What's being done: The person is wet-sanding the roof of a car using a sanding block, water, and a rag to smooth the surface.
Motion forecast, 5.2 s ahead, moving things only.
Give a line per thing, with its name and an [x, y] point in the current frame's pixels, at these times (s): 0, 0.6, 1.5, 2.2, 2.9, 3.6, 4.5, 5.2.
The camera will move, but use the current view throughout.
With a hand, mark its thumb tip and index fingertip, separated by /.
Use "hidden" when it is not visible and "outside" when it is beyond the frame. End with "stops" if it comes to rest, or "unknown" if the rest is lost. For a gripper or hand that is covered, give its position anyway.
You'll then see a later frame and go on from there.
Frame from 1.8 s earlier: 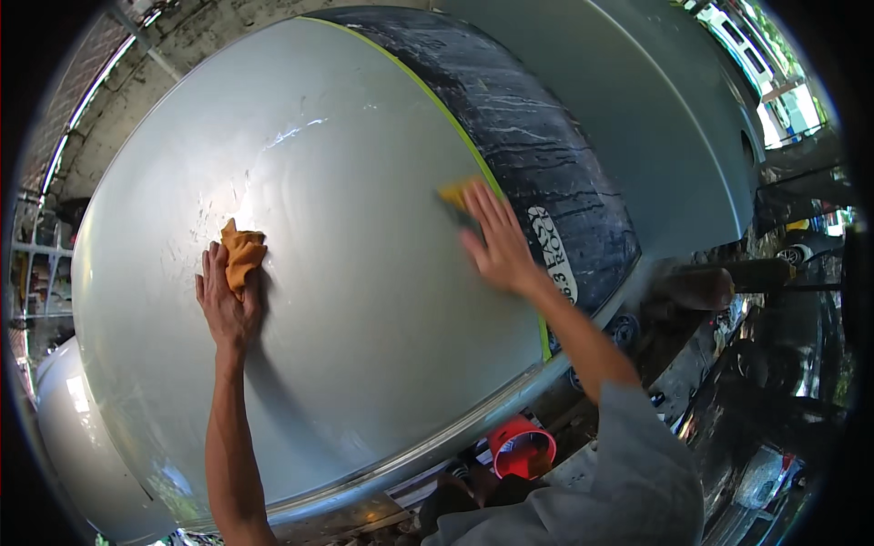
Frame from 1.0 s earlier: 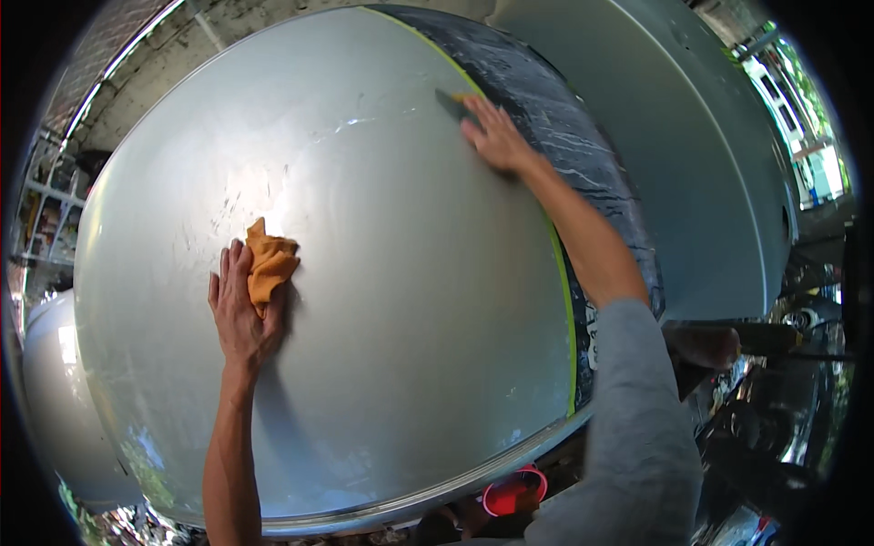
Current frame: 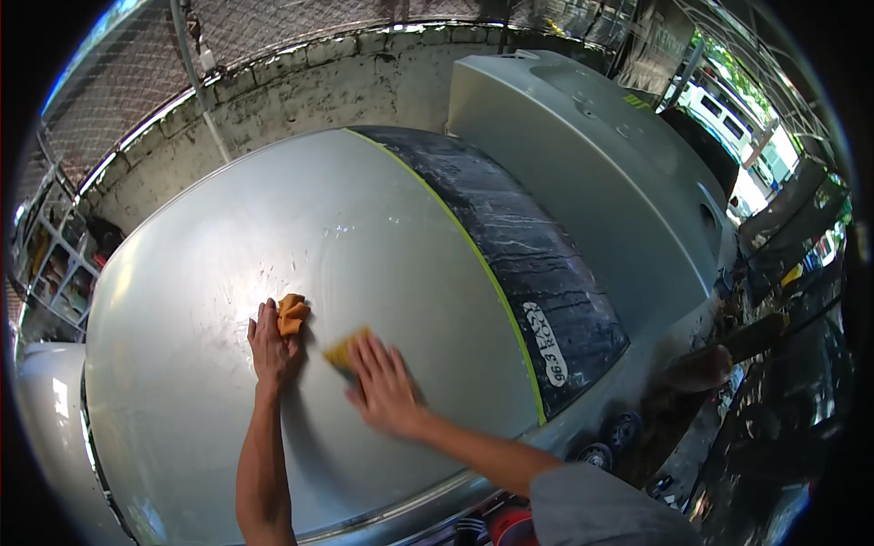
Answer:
yellow sandpaper sheet: [351, 354] [389, 316] [388, 432] [329, 476] [429, 433] [495, 382] [416, 435] [462, 404]
orange rag: [291, 314] [344, 356] [276, 335] [275, 332] [274, 330] [349, 359] [259, 317] [251, 320]
left hand: [286, 336]/[274, 305] [322, 367]/[313, 346] [278, 353]/[254, 309] unknown
right hand: [347, 370]/[354, 330] [362, 345]/[383, 314] [319, 453]/[369, 443] [316, 460]/[375, 467] [402, 421]/[455, 432] [424, 389]/[470, 381] [344, 442]/[403, 446] [438, 396]/[485, 403]

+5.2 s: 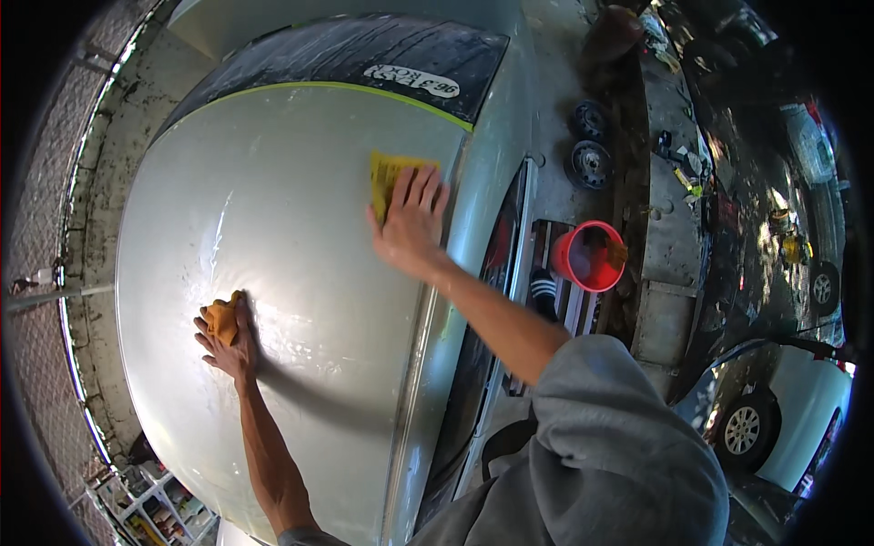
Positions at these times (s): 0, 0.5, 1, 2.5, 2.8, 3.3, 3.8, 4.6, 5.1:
yellow sandpaper sheet: [400, 179] [417, 144] [406, 123] [344, 214] [328, 298] [359, 245] [373, 349] [398, 228] [420, 167]
orange rag: [223, 318] [224, 326] hidden [233, 338] [235, 330] [225, 319] [218, 308] [220, 311] [224, 312]
right hand: [376, 192]/[418, 160] [385, 174]/[416, 136] [380, 165]/[404, 124] [386, 228]/[344, 214] [318, 259]/[290, 220] [356, 329]/[357, 273] [349, 387]/[372, 341] [358, 281]/[389, 235] [374, 217]/[406, 176]

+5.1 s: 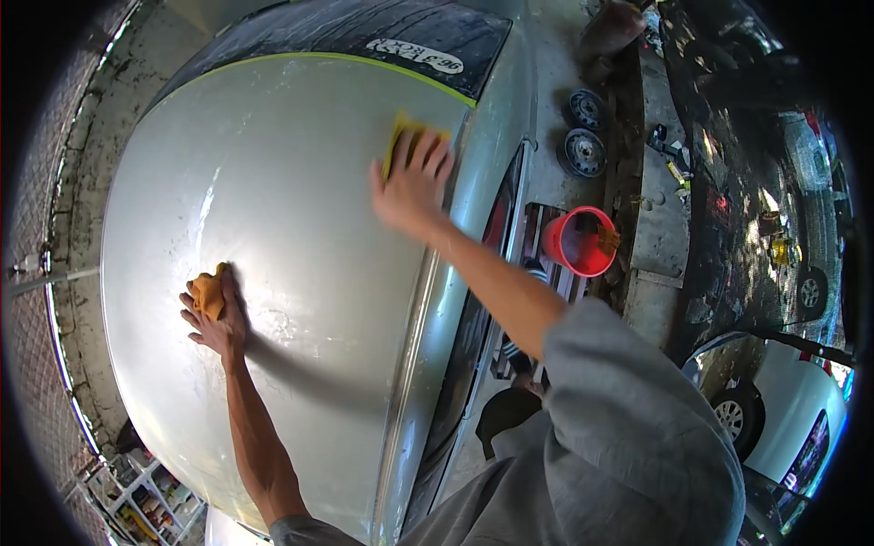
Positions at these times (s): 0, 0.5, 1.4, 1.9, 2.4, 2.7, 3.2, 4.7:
yellow sandpaper sheet: [414, 143] [430, 104] [317, 77] [314, 255] [296, 175] [341, 160] [355, 269] [219, 252]
orange rag: [208, 292] [211, 311] [214, 330] [210, 314] [294, 227] [274, 390] [261, 417] [246, 296]
left hand: [226, 279]/[187, 288] [226, 295]/[189, 299] [227, 311]/[189, 311] [227, 289]/[191, 301] [299, 231]/[277, 237] [273, 367]/[243, 366] [261, 403]/[234, 408] [254, 302]/[228, 290]
right hand: [366, 192]/[399, 152] [385, 134]/[421, 107] [338, 109]/[321, 79] [324, 246]/[293, 205] [301, 250]/[282, 204] [319, 242]/[324, 191] [338, 292]/[359, 241] [268, 284]/[228, 279]

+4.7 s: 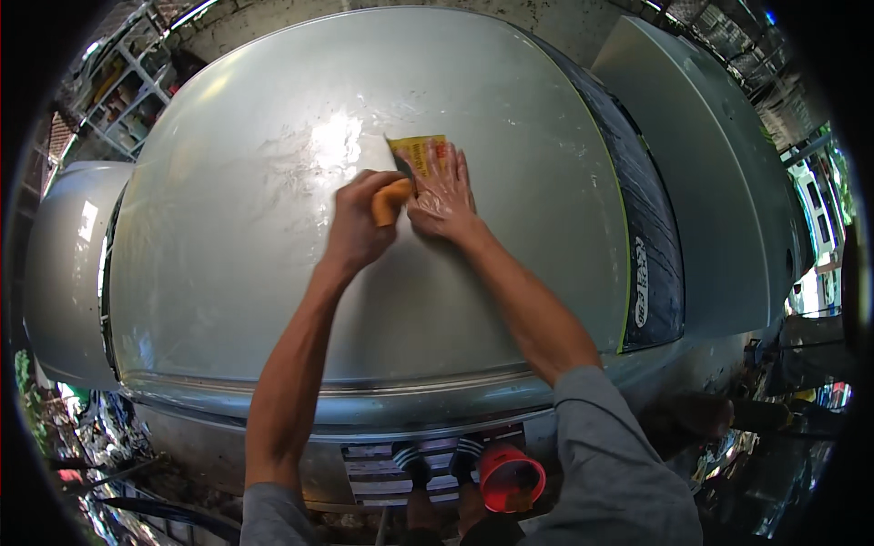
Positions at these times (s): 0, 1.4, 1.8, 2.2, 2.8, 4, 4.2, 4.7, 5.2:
yellow sandpaper sheet: [418, 156] hidden [388, 138] [379, 149] [420, 128] [376, 108] [391, 246] [400, 142] [394, 124]
orange rag: [391, 201] hidden [200, 232] [187, 242] [178, 245] [204, 221] [189, 239] [190, 232] [288, 164]

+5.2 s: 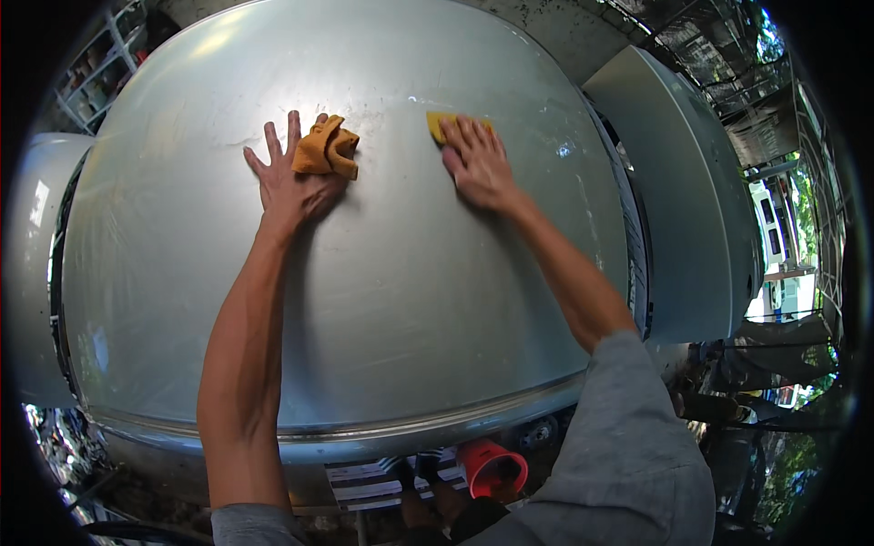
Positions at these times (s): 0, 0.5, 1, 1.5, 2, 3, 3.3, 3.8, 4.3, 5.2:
yellow sandpaper sheet: [456, 130] [485, 239] [544, 121] [531, 181] [545, 260] [451, 146] [507, 124] [443, 199] [494, 286] [503, 327]
orange rag: [326, 149] [304, 156] [308, 161] [294, 165] [277, 166] [320, 154] [347, 145] [316, 149] [302, 152] [292, 183]
left hand: [341, 169]/[321, 118] [326, 175]/[301, 127] [325, 177]/[305, 131] [314, 179]/[295, 137] [294, 175]/[279, 134] [339, 172]/[320, 125] [355, 167]/[332, 117] [336, 171]/[313, 126] [320, 168]/[297, 128] [304, 207]/[294, 158]
right hand: [450, 171]/[451, 135] [484, 245]/[475, 208] [518, 138]/[526, 119] [510, 200]/[528, 177] [557, 235]/[568, 208] [456, 178]/[464, 147] [489, 155]/[495, 128] [445, 224]/[451, 189] [485, 297]/[498, 262] [367, 344]/[419, 327]

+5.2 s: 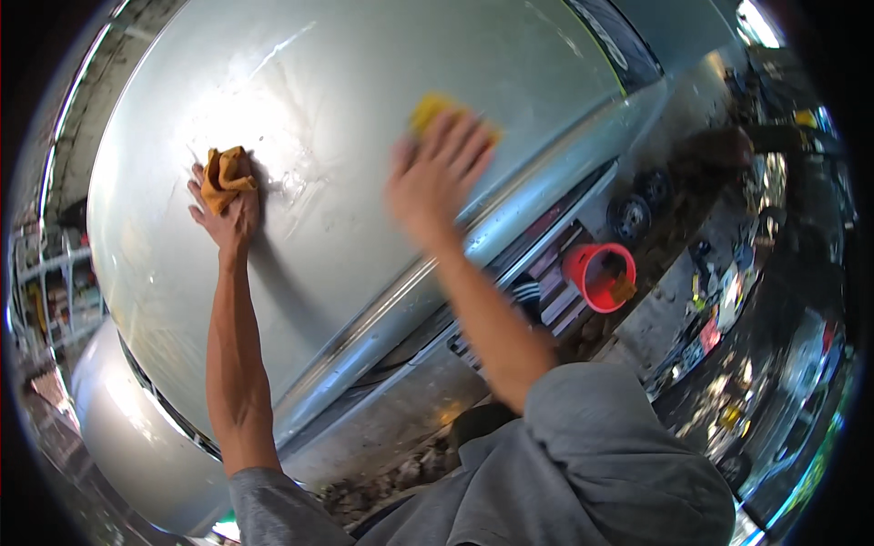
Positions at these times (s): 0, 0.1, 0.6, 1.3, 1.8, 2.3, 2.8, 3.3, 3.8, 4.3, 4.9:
yellow sandpaper sheet: [451, 127] [374, 209] [430, 173] [435, 165] [477, 96] [531, 20] [493, 9] outside [274, 89] [286, 36] [251, 60]
orange rag: [227, 177] [219, 185] [214, 184] [205, 192] [199, 200] [204, 211] [202, 232] [220, 215] [232, 207] [252, 141] [189, 194]
left hand: [248, 182]/[213, 164] [243, 184]/[208, 167] [239, 179]/[203, 165] [223, 192]/[194, 177] [218, 199]/[200, 179] [217, 205]/[196, 188] [210, 201]/[209, 220] [232, 200]/[201, 185] [245, 189]/[208, 180] [300, 145]/[248, 129] [204, 206]/[199, 206]
right hand: [343, 229]/[377, 183] [346, 219]/[387, 178] [370, 187]/[433, 160] [365, 192]/[422, 157] [462, 92]/[509, 76] [534, 50]/[534, 23] [502, 15]/outside outside [288, 86]/[267, 71] [292, 83]/[271, 65] [248, 97]/[240, 75]

